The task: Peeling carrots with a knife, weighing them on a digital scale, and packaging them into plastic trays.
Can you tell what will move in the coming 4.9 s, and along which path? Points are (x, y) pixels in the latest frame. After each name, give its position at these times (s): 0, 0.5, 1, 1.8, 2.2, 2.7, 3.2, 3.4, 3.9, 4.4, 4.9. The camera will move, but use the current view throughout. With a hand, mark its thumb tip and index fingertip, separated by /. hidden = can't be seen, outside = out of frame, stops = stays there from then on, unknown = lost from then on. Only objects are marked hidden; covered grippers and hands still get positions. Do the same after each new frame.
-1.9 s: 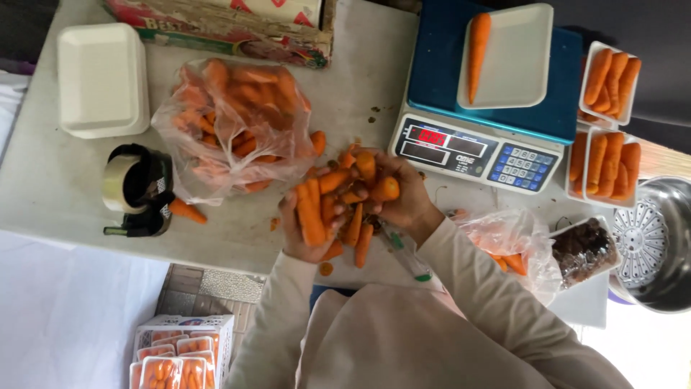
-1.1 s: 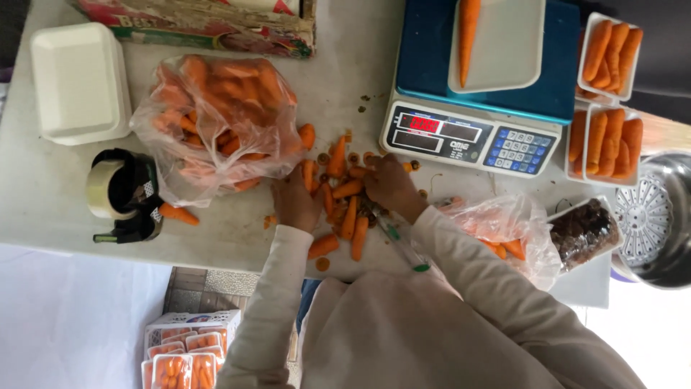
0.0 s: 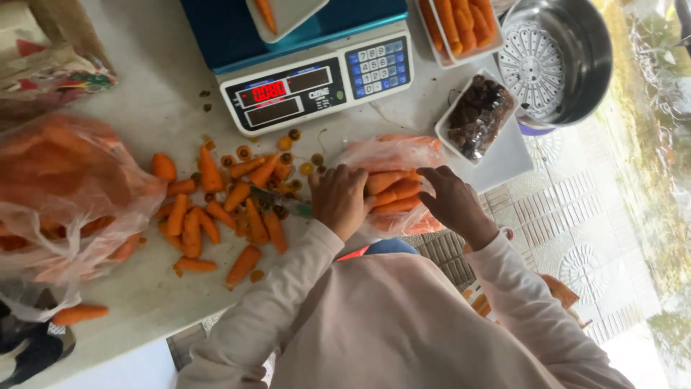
green-handled utility knife: (292, 205) (298, 204) (290, 184) (253, 217) (256, 209) (266, 201) (268, 168) (328, 221) (299, 207) stops
white foam tray: (287, 11) (287, 11) (287, 11) (287, 11) (287, 11) (287, 11) (287, 11) (287, 11) outside outside outside
long tapered carrot: (266, 13) (266, 13) (266, 13) (266, 13) (266, 13) (266, 13) (266, 13) (266, 13) (266, 13) (266, 13) outside
medium tapered carrot: hidden (224, 206) (224, 218) (206, 213) (204, 215) (219, 217) (213, 201) (222, 179) (228, 103) outside outside
left hand: (373, 203)/(360, 183) (209, 204)/(208, 183) (198, 221)/(226, 189) (194, 225)/(215, 188) (199, 226)/(215, 189) (225, 225)/(230, 188) (176, 199)/(224, 168) (175, 167)/(224, 141) (208, 88)/(215, 74) outside outside
right hand: (419, 196)/(414, 173) (300, 215)/(295, 203) (287, 172)/(275, 175) (275, 223)/(234, 183) (270, 218)/(230, 181) (273, 212)/(237, 187) (262, 176)/(256, 154) (265, 187)/(255, 153) outside outside outside

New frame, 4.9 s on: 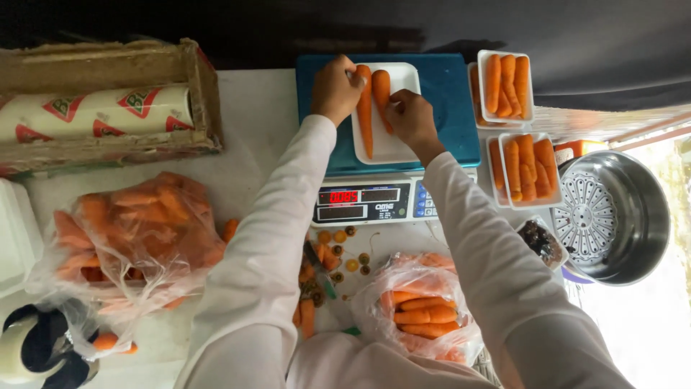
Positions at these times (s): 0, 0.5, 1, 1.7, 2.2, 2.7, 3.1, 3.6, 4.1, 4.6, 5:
long tapered carrot: (365, 108) (363, 107) (362, 106) (365, 123) (365, 123) (366, 111) (366, 108) (359, 96) stops
medium tapered carrot: (382, 97) (383, 92) (379, 93) (385, 101) (385, 101) (385, 101) (397, 99) (410, 76) (393, 89) (382, 93) (380, 93)
short cone-shaped carrot: hidden hidden hidden (272, 250) (315, 217) (384, 146) (386, 139) (393, 127) (386, 135) (380, 141) (377, 142)
left hand: (361, 75)/(358, 73) (366, 87)/(355, 81) (365, 84)/(351, 79) (280, 268)/(264, 254) (321, 240)/(309, 220) (366, 126)/(363, 111) (365, 126)/(364, 112) (382, 138)/(381, 127) (399, 143)/(396, 129) (387, 154)/(384, 140) (384, 155)/(373, 136)
right hand: (391, 102)/(387, 100) (386, 99)/(388, 103) (380, 97)/(392, 94) (334, 267)/(332, 245) (327, 237)/(325, 224) (395, 156)/(395, 151) (391, 135)/(402, 130) (411, 91)/(409, 94) (397, 113)/(407, 91) (388, 103)/(390, 97) (380, 95)/(389, 90)

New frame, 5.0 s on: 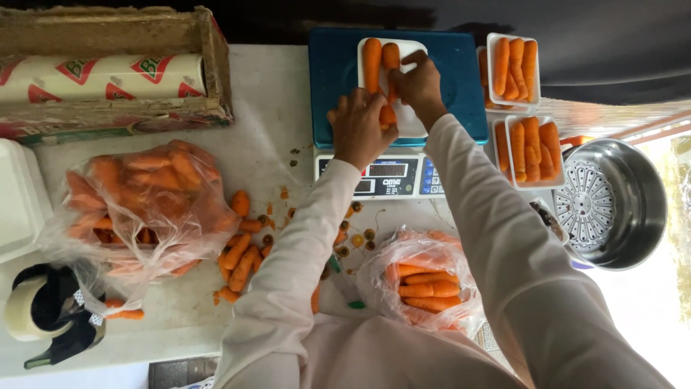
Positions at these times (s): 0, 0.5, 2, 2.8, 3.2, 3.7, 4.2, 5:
green-handled utility knife: (340, 274) (340, 274) (335, 259) (469, 280) (496, 264) (493, 261) (483, 269) (492, 271)
medium tapered carrot: (391, 67) (389, 66) hidden hidden (396, 95) stops
small plastic bag of carrots: (424, 283) (424, 283) (424, 283) (441, 287) (441, 283) (444, 287) (440, 287) (429, 295)
thick long carrot: hidden hidden hidden hidden hidden (443, 277) (431, 287) (431, 287)
left hand: (393, 127)/(383, 107) (393, 124)/(381, 107) (342, 247)/(323, 255) (424, 272)/(428, 258) (433, 267)/(429, 249) (448, 272)/(443, 260) (410, 291)/(405, 264) (450, 272)/(457, 251)
right hand: (390, 70)/(400, 65) (391, 66)/(399, 60) (605, 336)/(646, 268) (466, 290)/(465, 279) (480, 272)/(482, 262) (476, 262)/(478, 269) (459, 276)/(463, 270) (492, 261)/(475, 252)

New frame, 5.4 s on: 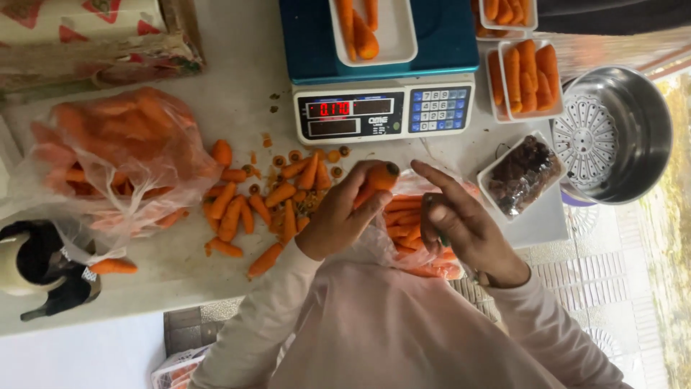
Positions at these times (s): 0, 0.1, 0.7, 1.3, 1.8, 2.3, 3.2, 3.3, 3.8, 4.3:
green-handled utility knife: (436, 221) (409, 203) (385, 207) (382, 199) (382, 191) (383, 173) (351, 219) stops
slender carrot: (376, 182) (366, 182) (344, 191) (346, 191) (345, 194) (348, 189) (360, 146) (372, 116) outside (395, 4)
left hand: (389, 191)/(392, 163) (382, 197)/(378, 162) (355, 203)/(351, 178) (358, 201)/(356, 173) (356, 200)/(354, 179) (366, 200)/(354, 177) (360, 146)/(354, 129) (363, 129)/(355, 108) (352, 63)/(346, 39) (331, 55)/(324, 36)
right hand: (438, 211)/(419, 164) (419, 221)/(403, 168) (384, 226)/(362, 178) (382, 212)/(361, 175) (382, 205)/(360, 179) (385, 183)/(363, 170) (363, 153)/(358, 140) (377, 118)/(374, 109) outside (391, 4)/outside

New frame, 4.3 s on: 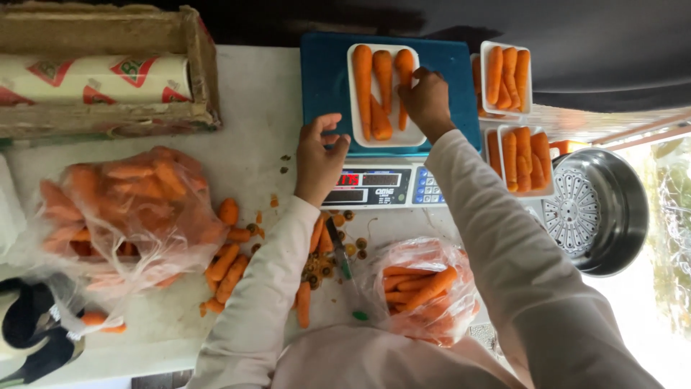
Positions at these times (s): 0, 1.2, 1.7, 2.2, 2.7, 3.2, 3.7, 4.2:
small pointed carrot: hidden (280, 313) (282, 320) (321, 282) (368, 237) (405, 132) (402, 124) (402, 123)
stubby blunt carrot: (254, 341) (254, 341) (261, 343) (261, 320) hidden hidden hidden hidden
left hand: (344, 138)/(338, 118) (224, 316)/(223, 310) (263, 359)/(255, 326) (272, 339)/(255, 312) (348, 241)/(348, 224) (393, 66)/(400, 44) (394, 68)/(389, 63) (383, 58)/(378, 55)
right hand: (401, 85)/(413, 76) (345, 263)/(350, 250) (284, 303)/(283, 294) (279, 314)/(253, 299) (376, 248)/(376, 226) (409, 139)/(416, 139) (399, 145)/(408, 123) (416, 94)/(418, 90)

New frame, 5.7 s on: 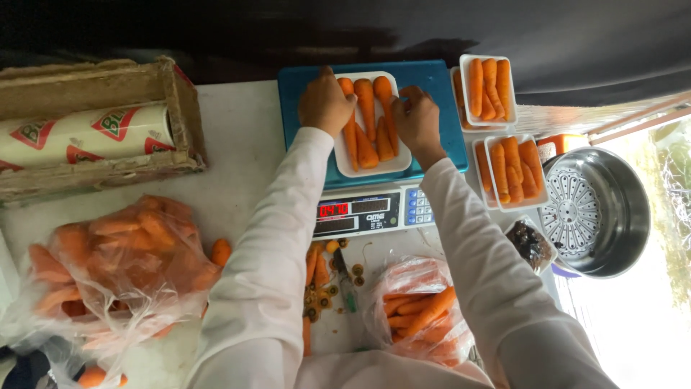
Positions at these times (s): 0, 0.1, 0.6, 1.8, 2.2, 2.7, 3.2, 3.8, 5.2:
long tapered carrot: (348, 121) (347, 122) (345, 122) (346, 112) (337, 136) stops
slender carrot: (385, 105) (385, 109) (384, 111) (381, 88) (344, 94) (251, 226) (258, 225) (250, 234) (250, 234)
stubby blunt carrot: hidden hidden (274, 353) (274, 353) (274, 353) (274, 353) (274, 353) (277, 345) (267, 297)
small trimmed carrot: (277, 294) (277, 294) (277, 294) (277, 294) (277, 294) (277, 294) (277, 294) (277, 294) (278, 275)
left hand: (354, 96)/(331, 74) (345, 93)/(327, 83) (261, 169)/(239, 190) (351, 106)/(337, 108) (347, 116)/(330, 96) (261, 225)/(248, 223) (254, 238)/(237, 230) (274, 368)/(266, 348) (287, 298)/(266, 292)
right hand: (399, 99)/(399, 93) (401, 101)/(402, 96) (399, 130)/(401, 125) (362, 98)/(382, 79) (350, 68)/(340, 80) (279, 256)/(264, 236) (289, 277)/(280, 273) (298, 278)/(288, 261) (275, 295)/(273, 289)

